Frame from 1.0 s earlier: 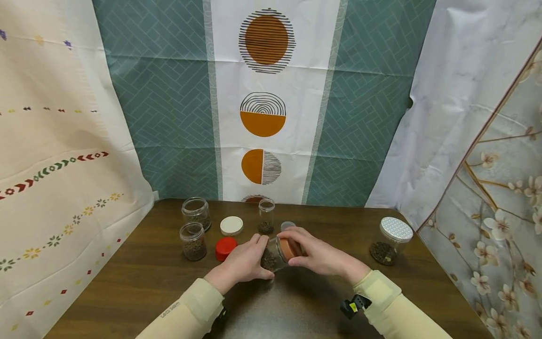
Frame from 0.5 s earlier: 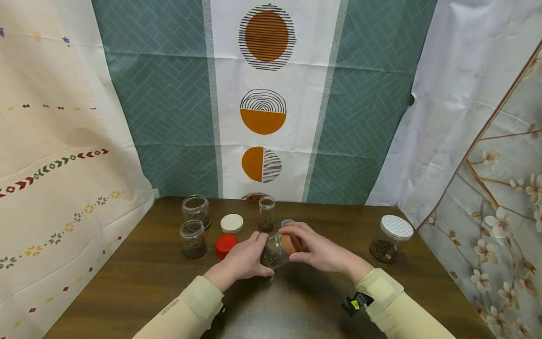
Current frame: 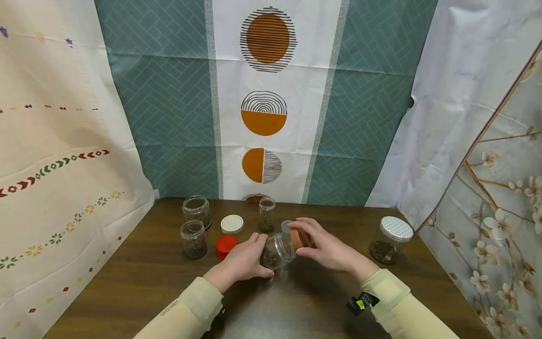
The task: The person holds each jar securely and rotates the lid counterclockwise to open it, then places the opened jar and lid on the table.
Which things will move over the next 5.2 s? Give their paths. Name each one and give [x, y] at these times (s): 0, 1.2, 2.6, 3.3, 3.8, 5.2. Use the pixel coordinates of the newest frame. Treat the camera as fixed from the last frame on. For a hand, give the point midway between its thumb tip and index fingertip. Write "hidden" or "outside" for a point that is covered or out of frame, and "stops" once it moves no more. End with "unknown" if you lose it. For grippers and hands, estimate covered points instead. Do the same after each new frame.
short glass jar with dark contents: [278, 251] [276, 251] [274, 250] [274, 251] [271, 250] [265, 241]
left hand: [268, 258] [266, 259] [266, 259] [265, 258] [264, 257] [259, 245]

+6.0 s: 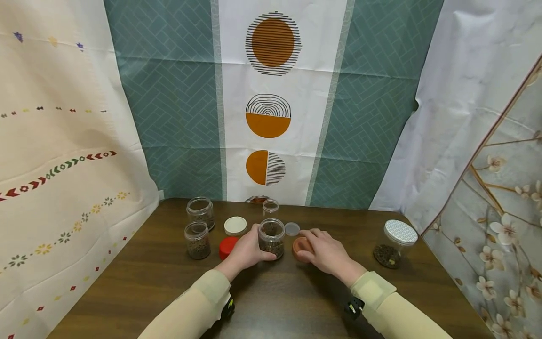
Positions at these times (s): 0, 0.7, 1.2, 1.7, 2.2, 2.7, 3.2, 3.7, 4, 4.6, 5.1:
short glass jar with dark contents: [271, 239] [271, 239] [268, 227] stops
silver patterned lid: [401, 233] [401, 233] [401, 233] [401, 233] [401, 233] [401, 233] [401, 233] [401, 233] [401, 233] [401, 233] [386, 229]
left hand: [267, 244] [265, 238] [261, 237] [259, 240] [260, 243] [265, 244] [281, 245] [293, 246] [296, 247] stops
right hand: [297, 244] [298, 247] [302, 248] [310, 251] [330, 249] [353, 241] [371, 240] [382, 236] stops

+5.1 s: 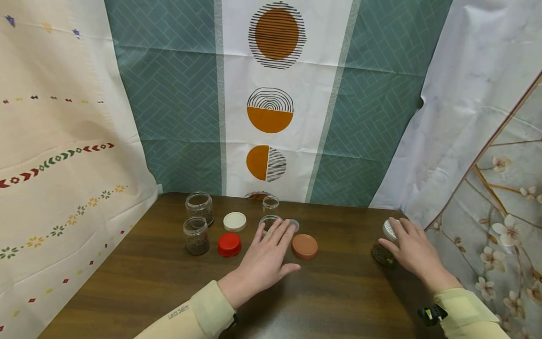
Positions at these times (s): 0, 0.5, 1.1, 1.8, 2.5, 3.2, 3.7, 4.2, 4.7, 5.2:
large glass jar with dark contents: [384, 251] [374, 257] [363, 268] [349, 280] [336, 287] [313, 288] [299, 286] [289, 282] [287, 277] [286, 275]
silver patterned lid: [390, 229] [380, 236] [368, 246] [357, 259] [343, 266] [326, 267] [318, 269] [312, 271] [306, 276] [303, 273]
right hand: [383, 230] [373, 233] [359, 241] [343, 252] [326, 257] [311, 258] [303, 257] [297, 258] [290, 267] [289, 265]

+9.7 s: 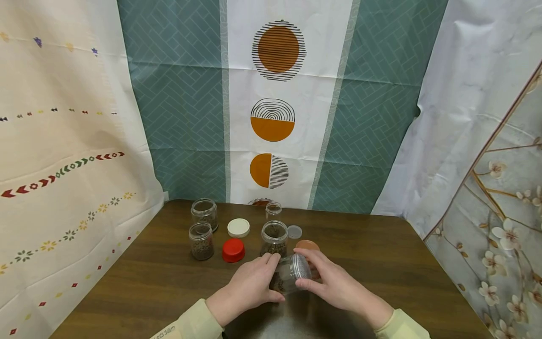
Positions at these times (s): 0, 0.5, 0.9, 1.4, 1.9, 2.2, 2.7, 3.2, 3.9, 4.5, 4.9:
large glass jar with dark contents: [288, 274] [288, 275] [289, 276] [288, 274] [289, 274] [289, 275] [289, 275] [289, 275] [287, 274] [279, 268] [274, 267]
silver patterned lid: [303, 267] [304, 270] [304, 273] [304, 267] [304, 268] [304, 269] [305, 271] [305, 270] [306, 268] [314, 263] [318, 263]
right hand: [292, 266] [293, 270] [293, 273] [292, 264] [292, 266] [292, 268] [292, 269] [292, 270] [296, 266] [304, 261] [308, 261]

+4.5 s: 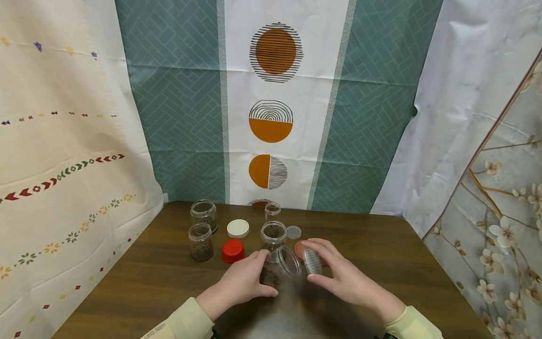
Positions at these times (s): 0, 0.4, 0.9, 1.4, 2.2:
silver patterned lid: [313, 263] [317, 262] [317, 274] [313, 280] [309, 288]
right hand: [303, 261] [306, 260] [305, 272] [300, 280] [298, 292]

